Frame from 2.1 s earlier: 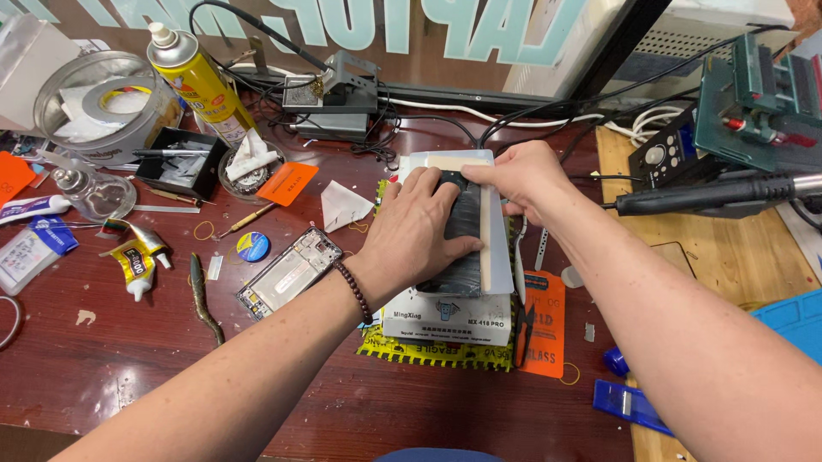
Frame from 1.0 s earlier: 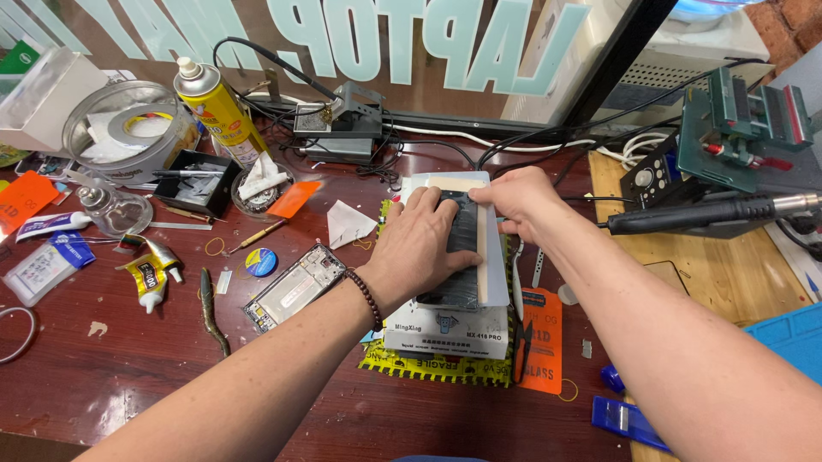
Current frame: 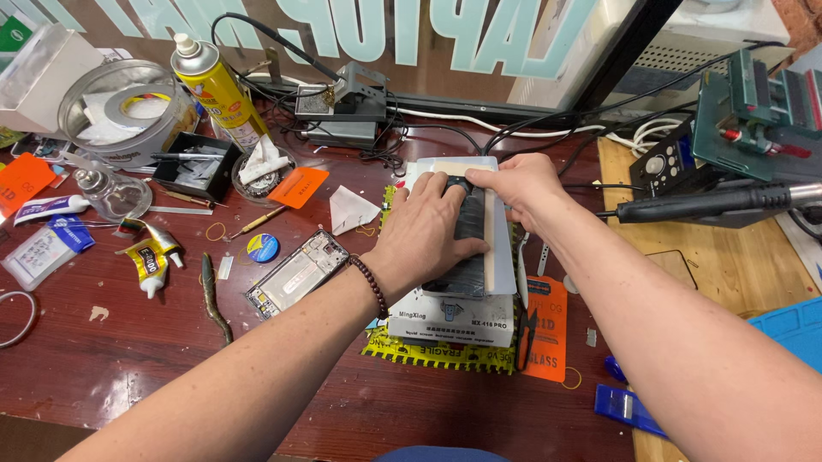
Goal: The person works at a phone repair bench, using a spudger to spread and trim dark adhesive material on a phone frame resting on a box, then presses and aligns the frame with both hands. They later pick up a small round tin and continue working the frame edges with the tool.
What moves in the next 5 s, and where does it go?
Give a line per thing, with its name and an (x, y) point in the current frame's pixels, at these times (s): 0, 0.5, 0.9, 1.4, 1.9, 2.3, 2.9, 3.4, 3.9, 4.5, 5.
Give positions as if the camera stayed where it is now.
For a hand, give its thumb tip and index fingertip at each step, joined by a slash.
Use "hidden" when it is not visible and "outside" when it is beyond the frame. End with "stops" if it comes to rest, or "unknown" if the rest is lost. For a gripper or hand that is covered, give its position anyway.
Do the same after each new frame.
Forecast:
left hand: (484, 251)/(461, 200) (481, 256)/(456, 207) (469, 255)/(453, 204) (471, 251)/(444, 192) (480, 262)/(450, 186) (480, 261)/(445, 187) (475, 250)/(445, 177) (475, 250)/(442, 183) (458, 209)/(412, 161) (429, 204)/(424, 194) (430, 201)/(423, 192)
right hand: (470, 173)/(483, 179) (496, 187)/(490, 182) (479, 187)/(483, 188) (513, 169)/(513, 168) (513, 209)/(483, 186) (513, 225)/(476, 192) (508, 215)/(467, 178) (508, 217)/(468, 181) (502, 186)/(510, 152) (495, 189)/(497, 188) (499, 183)/(500, 184)

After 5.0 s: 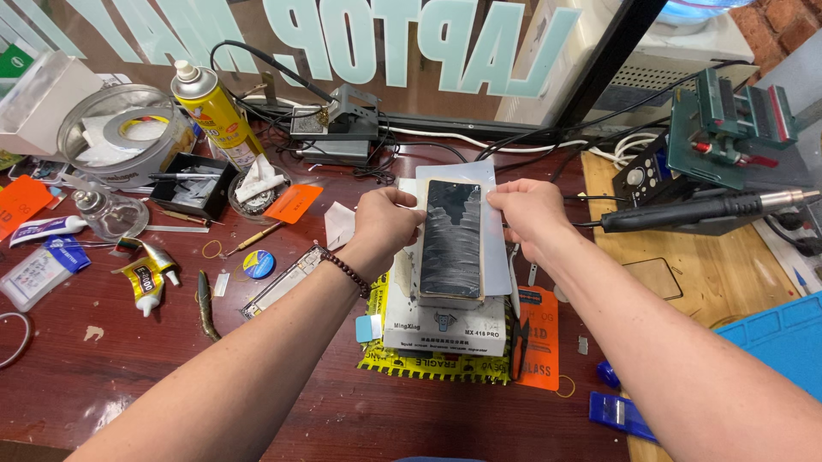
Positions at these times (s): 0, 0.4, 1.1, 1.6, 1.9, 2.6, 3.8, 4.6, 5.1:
left hand: (423, 216)/(416, 207) (469, 243)/(450, 190) (476, 264)/(454, 202) (476, 266)/(454, 204) (475, 265)/(452, 217) (475, 263)/(452, 212) (480, 270)/(453, 195) (480, 273)/(452, 204) (482, 275)/(454, 218)
right hand: (489, 196)/(490, 197) (490, 181)/(506, 175) (472, 185)/(488, 184) (470, 193)/(491, 181) (470, 194)/(487, 182) (466, 192)/(487, 181) (470, 200)/(502, 185) (462, 185)/(497, 175) (494, 190)/(503, 159)

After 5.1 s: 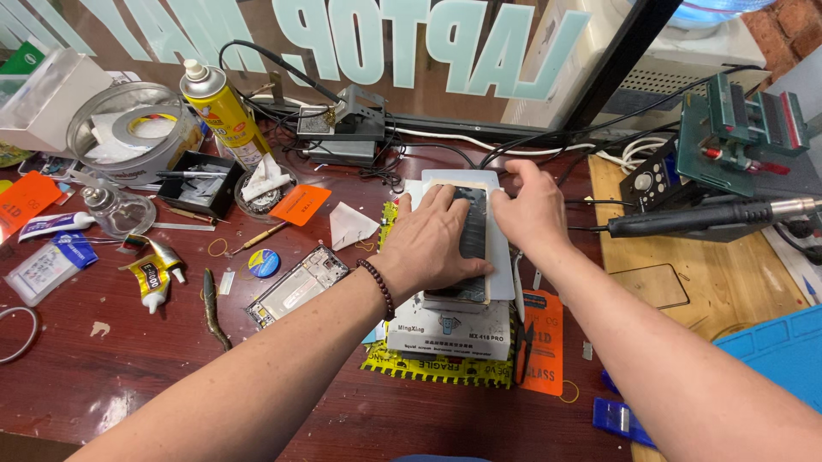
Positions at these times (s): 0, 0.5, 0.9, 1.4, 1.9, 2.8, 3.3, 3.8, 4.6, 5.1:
left hand: (486, 277)/(459, 219) (482, 273)/(456, 196) (483, 263)/(443, 184) (477, 250)/(431, 185) (481, 247)/(445, 178) (437, 192)/(407, 178) (449, 256)/(439, 205) (452, 254)/(442, 211) (457, 289)/(435, 210) (450, 290)/(437, 206)
right hand: (499, 192)/(509, 162) (519, 227)/(484, 181) (514, 238)/(488, 193) (517, 222)/(494, 193) (489, 193)/(492, 188) (476, 196)/(506, 176) (463, 244)/(510, 181) (466, 266)/(503, 186) (470, 283)/(497, 198) (474, 274)/(497, 189)

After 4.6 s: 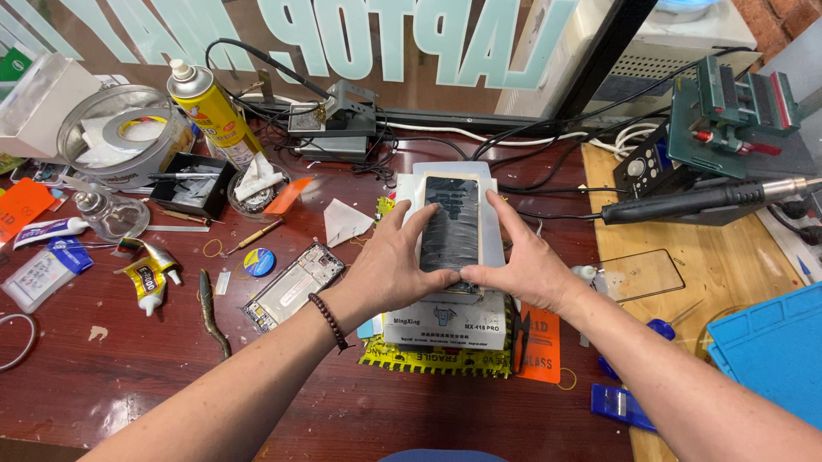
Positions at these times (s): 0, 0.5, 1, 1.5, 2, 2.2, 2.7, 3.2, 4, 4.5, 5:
left hand: (454, 283)/(430, 204) (448, 283)/(432, 200) (463, 278)/(453, 271) (453, 272)/(451, 265) (464, 273)/(463, 234) (469, 270)/(470, 220) (484, 254)/(456, 189) (483, 257)/(456, 194) (487, 247)/(461, 186) (488, 247)/(461, 195) (487, 243)/(462, 187)
right hand: (467, 276)/(492, 191) (471, 266)/(492, 181) (474, 263)/(497, 182) (474, 246)/(496, 176) (475, 243)/(497, 179) (478, 223)/(488, 174) (513, 228)/(479, 185) (512, 222)/(474, 190) (480, 185)/(482, 180) (489, 182)/(494, 182) (479, 190)/(482, 187)

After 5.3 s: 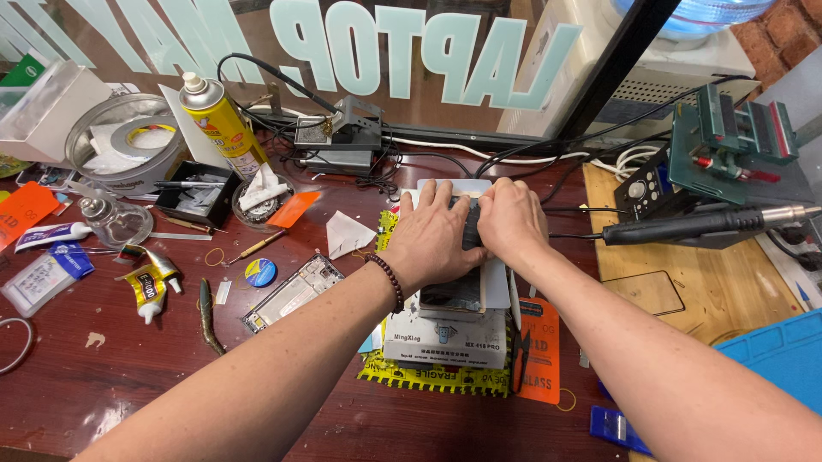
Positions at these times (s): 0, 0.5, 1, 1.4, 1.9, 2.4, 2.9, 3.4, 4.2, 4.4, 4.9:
left hand: (488, 257)/(462, 202) (485, 259)/(455, 199) (484, 259)/(454, 196) (484, 259)/(458, 185) (484, 260)/(454, 201) (476, 258)/(447, 202) (467, 251)/(427, 194) (472, 251)/(428, 191) (476, 256)/(436, 201) (479, 257)/(443, 198) (483, 262)/(448, 200)
right hand: (483, 198)/(491, 197) (502, 250)/(473, 196) (510, 237)/(478, 196) (509, 230)/(481, 202) (509, 255)/(476, 208) (503, 250)/(477, 203) (515, 244)/(476, 196) (516, 245)/(477, 199) (518, 254)/(474, 207) (503, 244)/(470, 192) (505, 243)/(475, 190)

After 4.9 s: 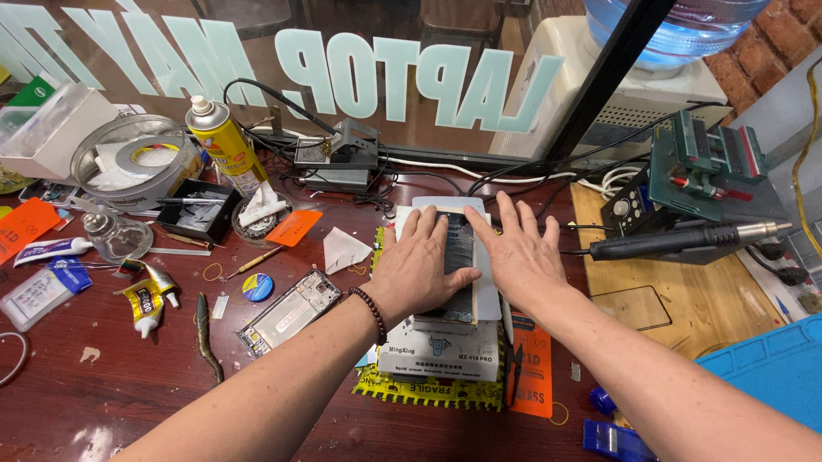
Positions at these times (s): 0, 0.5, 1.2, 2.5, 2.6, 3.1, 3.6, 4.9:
dark phone screen panel: (444, 267) (446, 265) (445, 266) (444, 267) (445, 266) (445, 265) (447, 267) (452, 285)
translucent white plastic sheet: (453, 259) (455, 257) (454, 259) (453, 259) (454, 258) (454, 258) (455, 260) (462, 274)
left hand: (476, 278)/(442, 217) (477, 278)/(439, 221) (477, 277)/(442, 212) (475, 281)/(443, 213) (475, 280)/(444, 211) (478, 278)/(442, 210) (462, 249)/(431, 197) (444, 222)/(421, 199)
right hand: (498, 260)/(468, 208) (506, 265)/(472, 211) (503, 250)/(474, 206) (495, 272)/(467, 217) (502, 272)/(469, 223) (493, 266)/(471, 221) (473, 219)/(487, 206) (490, 220)/(484, 213)

